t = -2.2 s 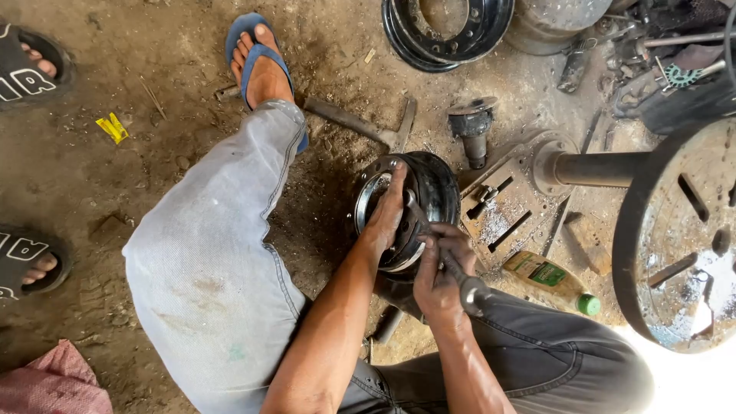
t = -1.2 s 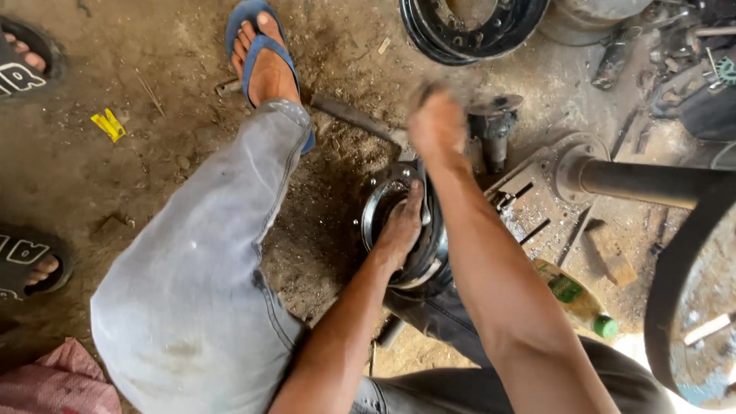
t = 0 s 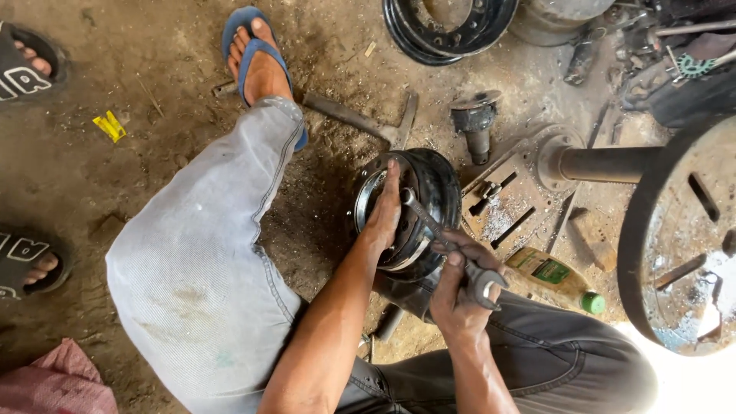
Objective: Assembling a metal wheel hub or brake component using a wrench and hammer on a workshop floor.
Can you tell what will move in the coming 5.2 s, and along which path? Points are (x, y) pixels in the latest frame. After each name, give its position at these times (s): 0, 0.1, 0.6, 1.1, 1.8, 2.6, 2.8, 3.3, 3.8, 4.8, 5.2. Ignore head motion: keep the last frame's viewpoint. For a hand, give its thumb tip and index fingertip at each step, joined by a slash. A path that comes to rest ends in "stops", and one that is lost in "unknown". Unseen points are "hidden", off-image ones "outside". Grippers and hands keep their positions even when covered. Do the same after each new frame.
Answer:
steel combination wrench: (452, 247) (447, 248) (430, 254) (445, 139) (450, 145) (452, 137) (467, 225) (430, 268) (459, 216) (458, 144) (457, 243)
left hand: (393, 157)/(400, 165) (409, 162)/(409, 172) (418, 168)/(421, 175) (394, 149)/(400, 166) (383, 156)/(397, 166) (380, 163)/(409, 185) (379, 161)/(392, 166) (417, 164)/(422, 182) (419, 169)/(423, 198) (382, 168)/(392, 169) (382, 158)/(395, 164)
right hand: (455, 256)/(457, 247) (450, 257)/(450, 248) (440, 280)/(440, 267) (451, 101)/(447, 107) (465, 109)/(453, 112) (435, 116)/(441, 113) (452, 206)/(454, 203) (422, 239)/(420, 234) (435, 202)/(432, 195) (438, 130)/(440, 137) (445, 229)/(448, 226)

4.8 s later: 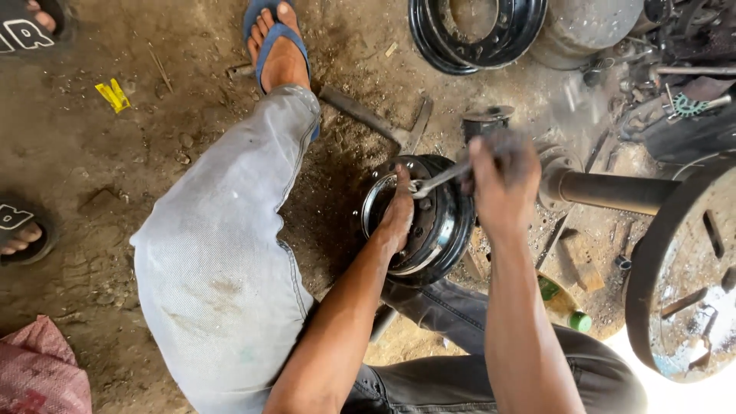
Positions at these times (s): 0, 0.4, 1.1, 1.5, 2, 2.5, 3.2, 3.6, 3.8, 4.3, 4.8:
steel combination wrench: (489, 156) (474, 254) (454, 260) (467, 148) (407, 158) (484, 237) (472, 239) (426, 155) (410, 162) (431, 154) (502, 235)
left hand: (400, 171)/(405, 172) (403, 160)/(409, 167) (432, 169)/(434, 211) (427, 175)/(431, 208) (401, 158)/(408, 167) (395, 163)/(404, 167) (434, 179)/(431, 212) (413, 164)/(425, 192) (399, 165)/(416, 183) (406, 166)/(409, 172) (401, 163)/(411, 171)
right hand: (472, 139)/(471, 147) (463, 239)/(467, 236) (444, 240)/(443, 235) (454, 140)/(456, 143) (385, 151)/(405, 159) (475, 222)/(486, 220) (458, 216)/(469, 211) (409, 146)/(415, 146) (401, 160)/(408, 157) (420, 142)/(428, 141) (500, 225)/(509, 218)

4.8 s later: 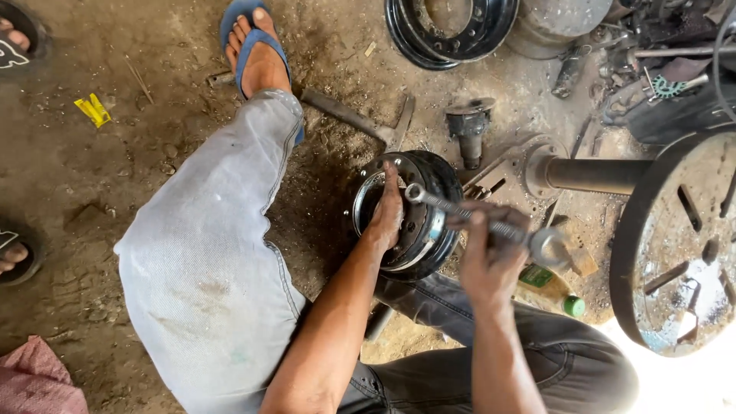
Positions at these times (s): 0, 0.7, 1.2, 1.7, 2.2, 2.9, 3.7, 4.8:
steel combination wrench: (483, 221) (461, 242) (454, 148) (391, 162) (480, 176) (453, 252) (471, 197) (408, 147)
left hand: (384, 158)/(396, 167) (421, 172)/(421, 206) (417, 170)/(421, 202) (380, 167)/(383, 171) (383, 161)/(396, 176) (422, 170)/(421, 192) (412, 170)/(421, 198) (390, 165)/(394, 166)
right hand: (481, 211)/(489, 203) (458, 235)/(465, 232) (444, 126)/(447, 131) (379, 157)/(385, 155) (478, 164)/(486, 148) (445, 242)/(455, 248) (469, 191)/(460, 186) (394, 105)/(388, 117)

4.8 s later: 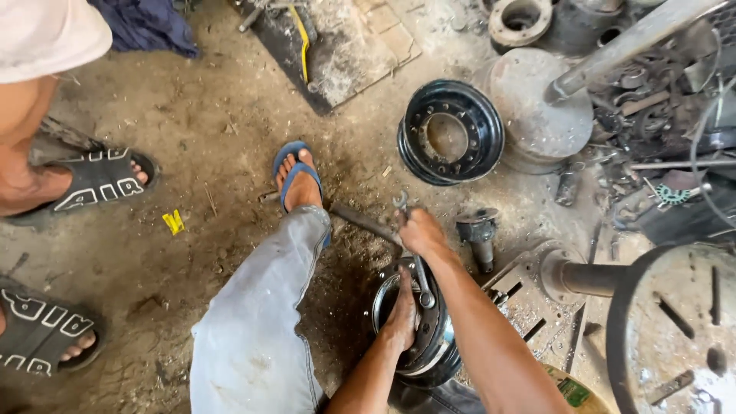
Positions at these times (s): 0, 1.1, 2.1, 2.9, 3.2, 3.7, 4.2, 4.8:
steel combination wrench: (414, 253) (414, 247) (443, 361) (458, 265) (403, 268) (410, 252) (463, 349) (453, 349)
left hand: (395, 269)/(404, 269) (433, 289)/(433, 284) (422, 277)/(424, 277) (406, 266)/(421, 280) (391, 273)/(404, 280) (393, 270)/(423, 287) (392, 265)/(406, 274) (426, 275)/(437, 302)
right hand: (400, 219)/(396, 229) (396, 230)/(393, 230) (435, 343)/(433, 334) (438, 252)/(447, 254) (389, 263)/(394, 264) (393, 238)/(396, 240) (459, 340)/(467, 337) (443, 336)/(449, 325)

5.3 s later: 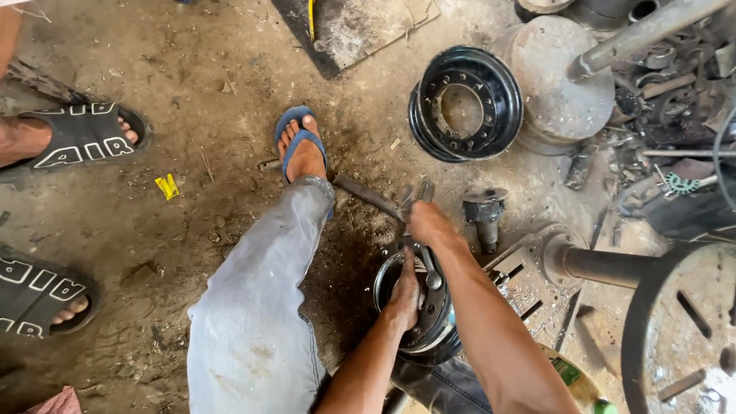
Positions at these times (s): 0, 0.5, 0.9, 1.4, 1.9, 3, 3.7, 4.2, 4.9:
steel combination wrench: (420, 239) (421, 232) (518, 309) (471, 339) (449, 347) (439, 239) (476, 227) (477, 346) (448, 339)
left hand: (403, 247)/(422, 265) (393, 247)/(420, 260) (403, 245)/(409, 257) (415, 258)/(423, 249) (435, 256)/(439, 258) (424, 248)/(436, 273) (426, 242)/(437, 261) (409, 248)/(416, 250) (447, 256)/(447, 280)
right hand: (407, 237)/(411, 232) (403, 221)/(403, 222) (509, 289)/(511, 287) (461, 331)/(466, 322) (442, 343)/(440, 326) (431, 233)/(438, 225) (457, 203)/(457, 198) (470, 321)/(451, 308) (443, 308)/(433, 307)

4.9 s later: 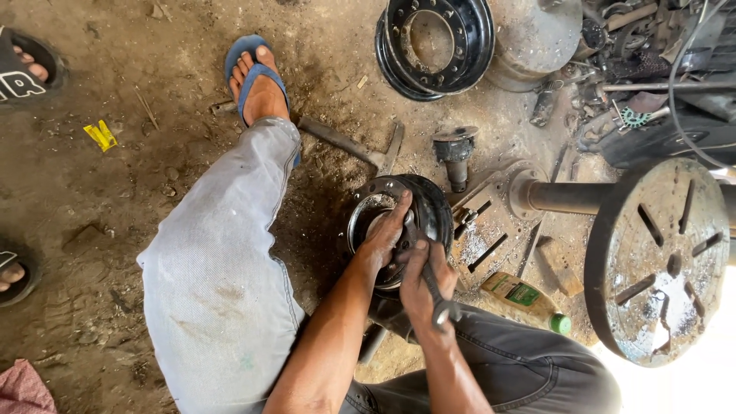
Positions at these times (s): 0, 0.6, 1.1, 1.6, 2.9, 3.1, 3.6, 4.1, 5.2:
steel combination wrench: (427, 270) (399, 172) (397, 146) (485, 252) (436, 172) (400, 178) (380, 170) (404, 202) (399, 228)
left hand: (423, 189)/(423, 217) (393, 187)/(406, 211) (415, 203)/(411, 223) (387, 182)/(398, 202) (417, 190)/(415, 219) (405, 185)/(416, 219) (382, 198)/(400, 217) (378, 200)/(399, 211) (395, 199)/(409, 220)
right hand: (421, 241)/(410, 242) (385, 160)/(394, 169) (378, 125)/(382, 130) (496, 235)/(469, 236) (429, 164)/(430, 169) (381, 175)/(394, 176) (368, 176)/(369, 171) (390, 214)/(406, 202) (417, 242)/(416, 219)

